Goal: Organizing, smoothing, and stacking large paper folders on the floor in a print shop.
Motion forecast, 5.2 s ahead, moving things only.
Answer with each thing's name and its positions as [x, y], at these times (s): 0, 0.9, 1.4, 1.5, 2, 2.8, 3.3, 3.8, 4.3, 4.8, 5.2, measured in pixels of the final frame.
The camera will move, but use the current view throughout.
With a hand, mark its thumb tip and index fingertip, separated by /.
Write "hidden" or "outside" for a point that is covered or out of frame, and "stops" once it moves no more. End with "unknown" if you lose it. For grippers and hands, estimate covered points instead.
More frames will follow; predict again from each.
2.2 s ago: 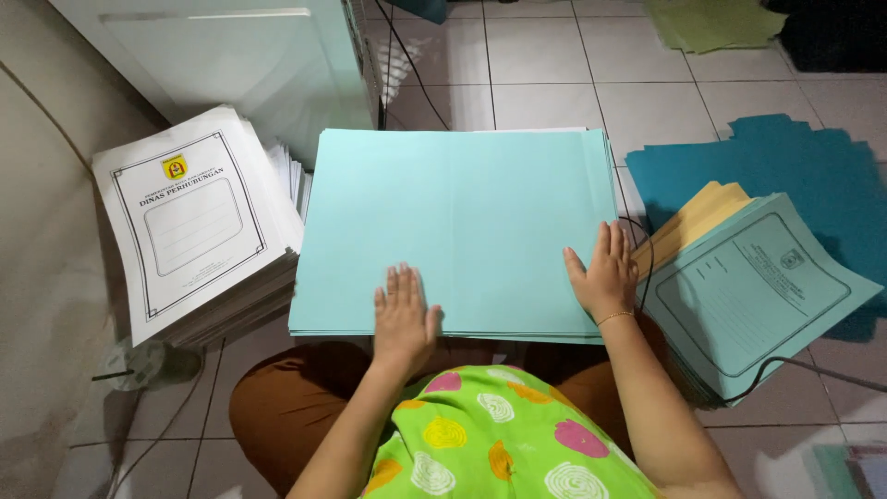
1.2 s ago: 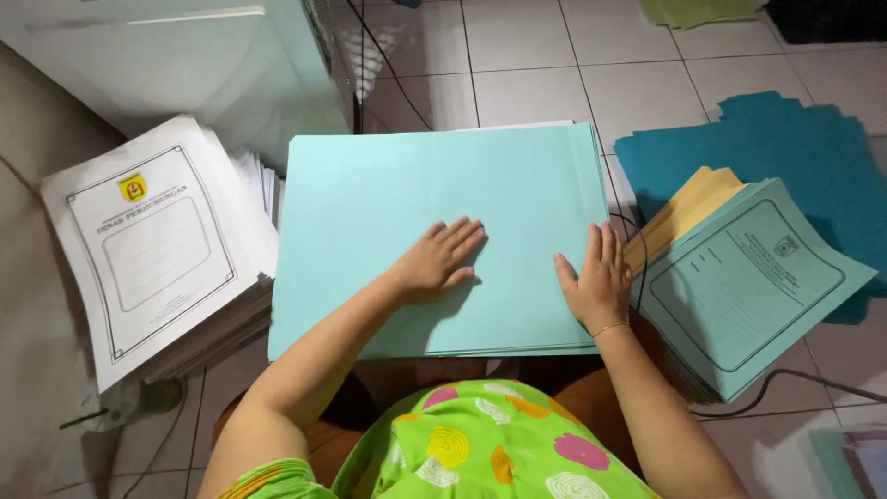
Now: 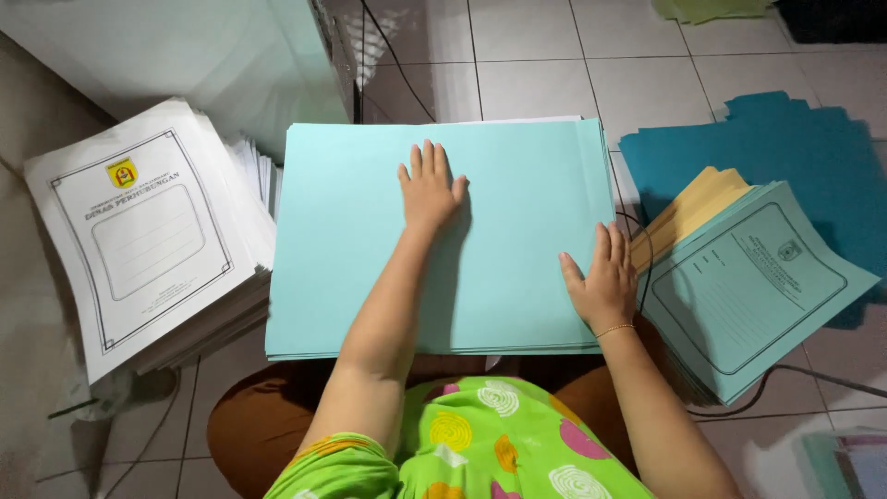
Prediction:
light teal printed paper folder: [747, 287] [747, 287] [747, 287] [747, 287] [747, 287] [744, 288] [756, 284] [786, 299] [685, 190] [518, 239] [504, 228]
left hand: [464, 182]/[441, 151] [467, 314]/[450, 273] [372, 311]/[322, 287] [439, 306]/[403, 270] [739, 280]/[681, 266] [633, 341]/[635, 324] [672, 307]/[659, 304] [715, 320]/[708, 319] [562, 309]/[554, 264] [445, 346]/[430, 314] [474, 352]/[443, 317]
right hand: [562, 256]/[598, 228] [561, 256]/[596, 228] [562, 253]/[589, 232] [585, 251]/[595, 237] [744, 329]/[761, 347] [724, 355]/[751, 392] [718, 359]/[744, 387] [724, 362]/[705, 363] [655, 324]/[669, 315] [609, 332]/[611, 311] [578, 318]/[596, 294]

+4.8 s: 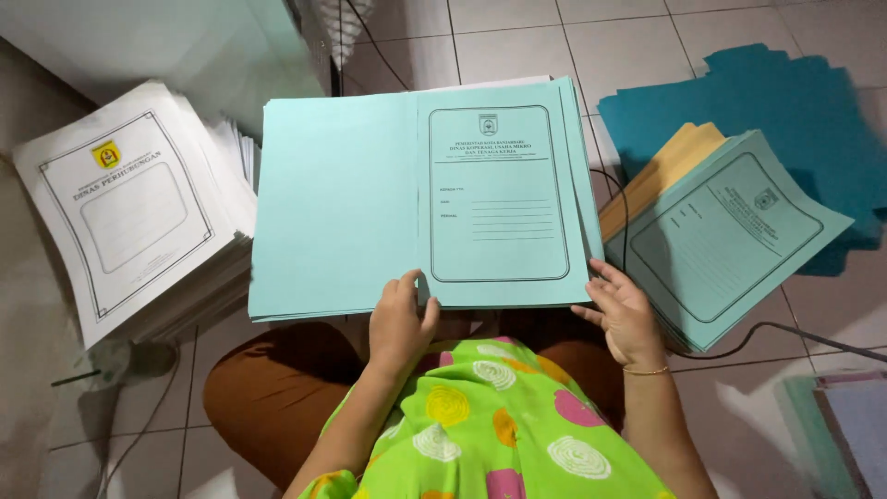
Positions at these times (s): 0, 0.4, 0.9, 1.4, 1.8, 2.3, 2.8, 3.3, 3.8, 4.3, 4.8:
light teal printed paper folder: [500, 197] [486, 188] [490, 189] [487, 189] [417, 196] [416, 198] [419, 202] [419, 194] stops
left hand: [432, 301]/[416, 272] [463, 309]/[430, 276] [480, 298]/[438, 280] [438, 288]/[431, 267] [380, 274]/[391, 283] [378, 292]/[397, 310] [378, 293]/[395, 324] [454, 223]/[428, 183] [455, 228]/[424, 187] [448, 222]/[414, 184] [449, 221]/[412, 183]
right hand: [591, 282]/[594, 264] [561, 271]/[579, 247] [554, 253]/[578, 245] [567, 238]/[579, 241] [551, 275]/[582, 242] [561, 270]/[577, 243] [607, 266]/[611, 232] [605, 268]/[605, 239] [520, 144]/[565, 129] [520, 201]/[570, 180] [516, 98]/[555, 80]

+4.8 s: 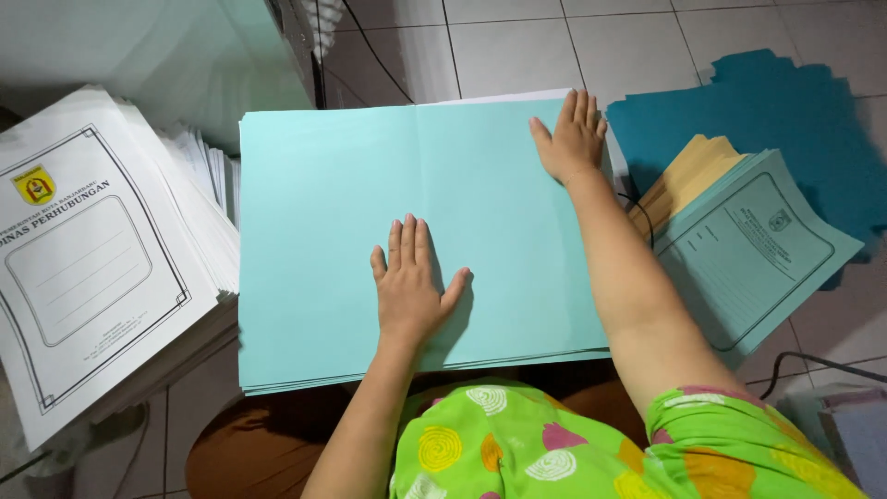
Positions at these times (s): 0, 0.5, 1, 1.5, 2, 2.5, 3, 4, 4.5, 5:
left hand: [467, 269]/[421, 223] [466, 264]/[420, 221] [422, 258]/[427, 225] [420, 264]/[425, 226] [429, 263]/[428, 231] stops
right hand: [534, 122]/[574, 99] [556, 280]/[598, 245] [492, 333]/[504, 287] [461, 350]/[462, 299] [546, 194]/[595, 164] [557, 236]/[604, 208] [541, 168]/[590, 144] [489, 342]/[508, 288] [543, 178]/[591, 153] [561, 231]/[605, 201]

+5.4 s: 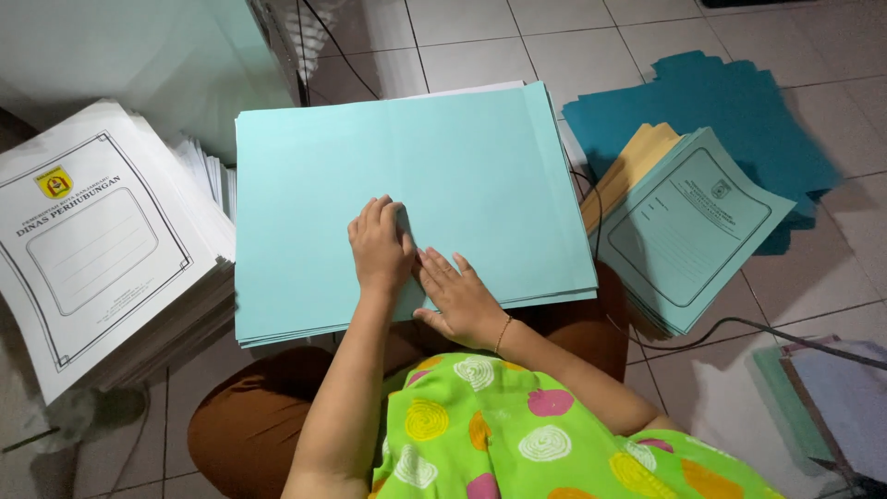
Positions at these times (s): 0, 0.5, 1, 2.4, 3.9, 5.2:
left hand: [401, 235]/[399, 210] [406, 230]/[397, 200] [431, 229]/[410, 195] [438, 142]/[405, 114] [435, 315]/[417, 256] [376, 287]/[319, 267]
right hand: [417, 307]/[422, 260] [477, 292]/[508, 248] [521, 223]/[547, 193] [514, 217]/[542, 184] stops

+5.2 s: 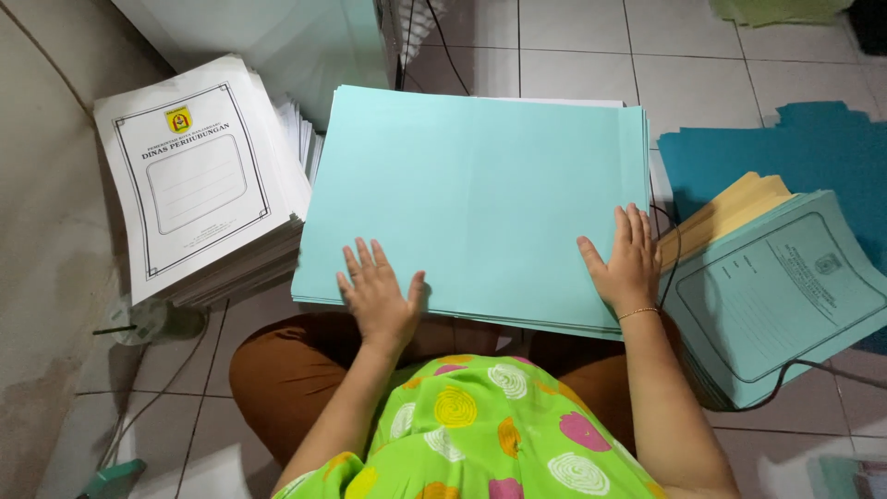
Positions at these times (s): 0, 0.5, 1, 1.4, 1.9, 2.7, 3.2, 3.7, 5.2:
left hand: [425, 275]/[377, 243] [364, 290]/[318, 259] [495, 258]/[509, 200] [520, 170]/[492, 132] [390, 306]/[363, 255] [372, 295]/[342, 254] [503, 325]/[491, 266] [554, 326]/[539, 273] [681, 296]/[674, 292]
right hand: [579, 240]/[617, 212] [580, 240]/[616, 212] [581, 241]/[617, 212] [581, 241]/[618, 212] [580, 242]/[616, 214] [580, 243]/[615, 217] [582, 241]/[612, 220] [709, 268]/[721, 262] [725, 359]/[763, 396]

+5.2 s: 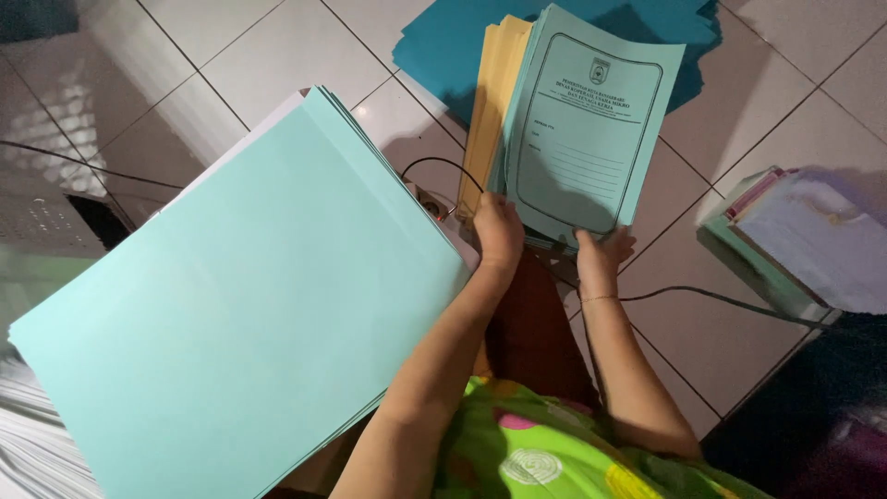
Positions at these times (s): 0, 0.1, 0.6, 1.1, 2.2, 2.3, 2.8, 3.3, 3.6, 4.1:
light teal printed paper folder: [586, 134] [592, 135] [576, 140] [312, 265] [271, 287] [237, 337] [230, 351] [245, 337] stops
left hand: [510, 202]/[502, 204] [521, 206]/[514, 204] [485, 232]/[478, 228] [313, 437]/[278, 418] [299, 430]/[305, 414] [267, 455]/[299, 440] [275, 478]/[322, 473] [292, 348]/[240, 327] [306, 340]/[246, 316] [301, 341]/[243, 318]
right hand: [578, 229]/[626, 229] [575, 229]/[625, 229] [563, 225]/[566, 210] [446, 282]/[440, 247] [389, 342]/[424, 266] [405, 326]/[429, 263] [417, 313]/[428, 258] [337, 369]/[346, 299] [362, 331]/[393, 260] [269, 137]/[313, 91]

